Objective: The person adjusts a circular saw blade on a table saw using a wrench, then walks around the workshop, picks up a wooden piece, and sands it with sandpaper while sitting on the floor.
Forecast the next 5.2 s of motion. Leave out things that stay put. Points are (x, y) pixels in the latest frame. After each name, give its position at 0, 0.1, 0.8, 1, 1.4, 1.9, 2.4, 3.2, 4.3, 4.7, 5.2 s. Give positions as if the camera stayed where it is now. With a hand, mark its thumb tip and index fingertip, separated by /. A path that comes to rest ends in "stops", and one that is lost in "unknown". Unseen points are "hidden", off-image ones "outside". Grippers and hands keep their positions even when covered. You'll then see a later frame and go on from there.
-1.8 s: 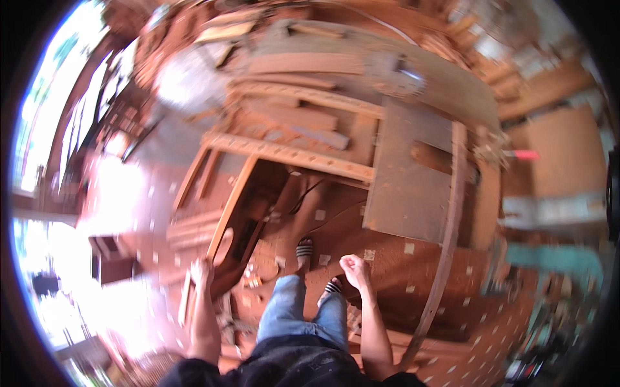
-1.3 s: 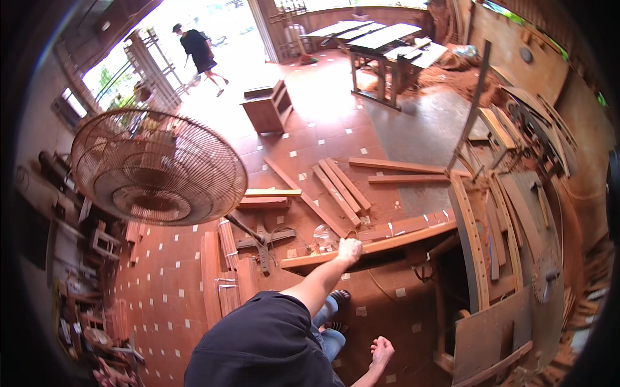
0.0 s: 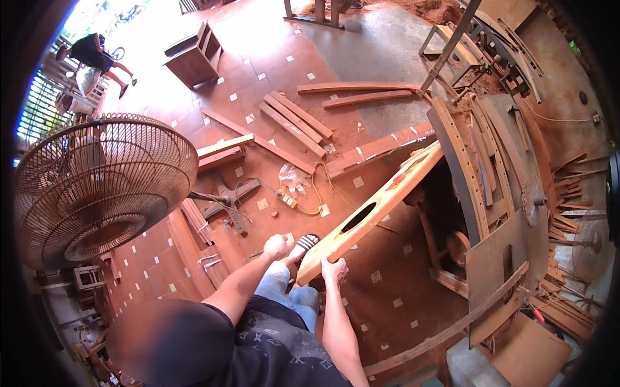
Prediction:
cream machine cabinet door with oval hole: (373, 211) (374, 212) (423, 228) (437, 228) (438, 216) (438, 216) (438, 216) hidden hidden hidden hidden
left hand: (293, 244)/(288, 242) (289, 248)/(285, 244) (289, 244)/(286, 239) (280, 245)/(277, 241) (273, 247)/(270, 245) (361, 213)/(360, 197) (304, 159)/(301, 162) (272, 101)/(272, 108) (284, 42)/(284, 47) (303, 33)/(305, 40) (401, 41)/(403, 46)
right hand: (323, 259)/(334, 264) (325, 259)/(336, 265) (406, 296)/(412, 300) (396, 295)/(402, 298) (383, 301)/(387, 303) (363, 212)/(342, 212) (431, 107)/(405, 102) (348, 64)/(348, 68) outside/(321, 1) outside/(304, 1) (318, 15)/(317, 18)

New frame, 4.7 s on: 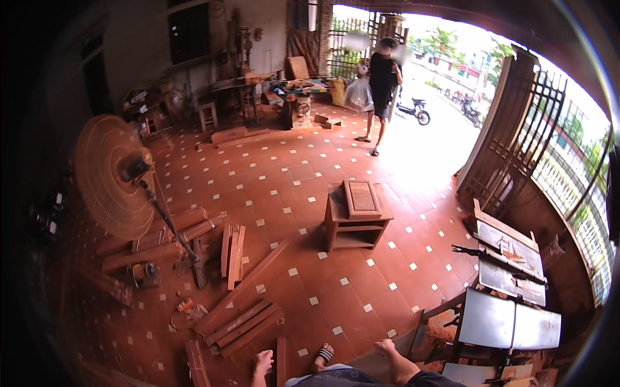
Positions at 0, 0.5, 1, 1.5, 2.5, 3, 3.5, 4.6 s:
left hand: (272, 350)/(272, 351) outside outside outside unknown
right hand: (375, 344)/(376, 347) (321, 369)/(322, 368) outside outside unknown

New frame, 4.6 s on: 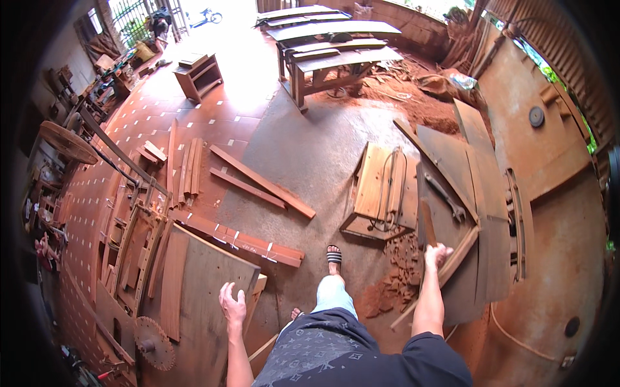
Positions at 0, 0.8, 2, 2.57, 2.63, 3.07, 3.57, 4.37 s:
wooden-handled hammer: (429, 230) (416, 197) hidden hidden hidden hidden hidden hidden
left hand: (241, 293)/(231, 284) (239, 257)/(229, 269) (251, 160)/(252, 163) (227, 131)/(226, 135) (222, 129)/(222, 134) (167, 109)/(168, 113) (165, 106)/(167, 107) (196, 78)/(199, 79)
right hand: (429, 246)/(433, 248) (410, 196)/(417, 190) (282, 89)/(285, 89) (238, 71)/(240, 71) (232, 72)/(235, 72) (211, 72)/(214, 73) (186, 73)/(189, 74) (162, 86)/(162, 86)

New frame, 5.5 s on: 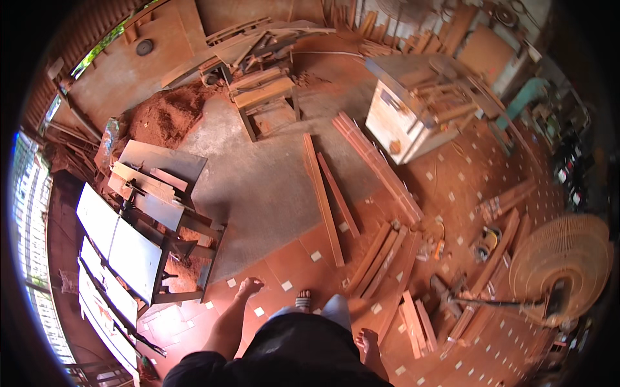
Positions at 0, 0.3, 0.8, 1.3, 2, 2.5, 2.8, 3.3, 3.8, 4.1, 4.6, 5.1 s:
short reddish wooden batten: hidden hidden (380, 71) (380, 71) (380, 71) (380, 71) (380, 71) (380, 71) (387, 73) (395, 63) (405, 27) (402, 19)
left hand: (265, 285)/(262, 283) (251, 249)/(249, 250) (237, 207)/(239, 209) (239, 114)/(240, 117) (320, 56)/(319, 58) (346, 50)/(344, 51) (348, 43)/(346, 44) (364, 44)/(363, 44) (364, 42)/(363, 43) (363, 43)/(363, 44) (388, 31)/(390, 33) (405, 22)/(406, 28)
right hand: (362, 331)/(363, 331) (368, 254)/(369, 254) (349, 173)/(350, 174) (332, 109)/(333, 112) (353, 64)/(354, 68) (376, 62)/(377, 65) (380, 58)/(380, 62) (373, 75)/(373, 78) (381, 74)/(381, 76) (394, 66)/(392, 67) (402, 29)/(399, 31) (394, 20)/(394, 24)

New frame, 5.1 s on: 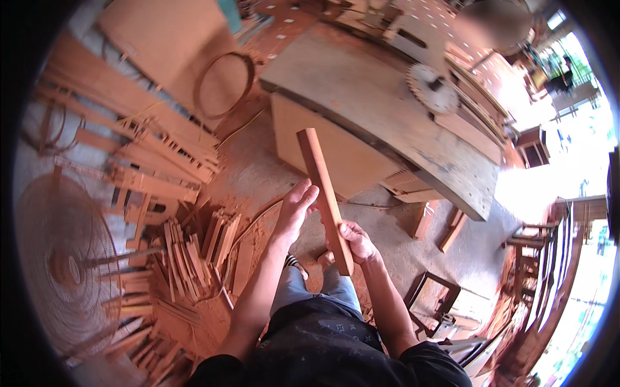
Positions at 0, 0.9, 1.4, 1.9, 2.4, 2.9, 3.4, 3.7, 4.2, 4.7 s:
short reddish wooden batten: (325, 201) (501, 238) (526, 242) (531, 244) (548, 239) (556, 221) (567, 188) (569, 168) (567, 136) (561, 114)
left hand: (314, 188)/(319, 179) (498, 211)/(493, 215) (523, 211)/(515, 224) (523, 216)/(519, 216) (544, 237)/(538, 233) (549, 199)/(548, 203) (561, 168)/(560, 174) (565, 156)/(562, 158) (560, 125)/(559, 127) (553, 101)/(552, 101)
right hand: (343, 226)/(325, 226) (475, 269)/(477, 266) (507, 264)/(514, 264) (520, 263)/(525, 260) (539, 255)/(535, 254) (552, 237)/(550, 237) (565, 201)/(560, 201) (567, 181)/(564, 181) (567, 148)/(564, 148) (560, 123)/(559, 126)

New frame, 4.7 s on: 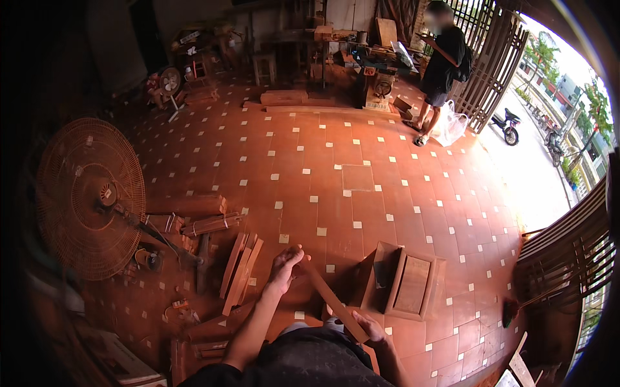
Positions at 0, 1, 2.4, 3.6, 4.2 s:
short reddish wooden batten: (331, 297) (306, 120) (305, 63) (294, 60) (302, 57)
left hand: (299, 250)/(302, 249) (291, 112)/(290, 114) (285, 67)/(286, 70) (275, 65)/(277, 67) (289, 59)/(291, 61)
right hand: (357, 311)/(345, 328) (322, 120)/(323, 125) (317, 55)/(317, 60) (306, 52)/(305, 56) (312, 51)/(312, 55)

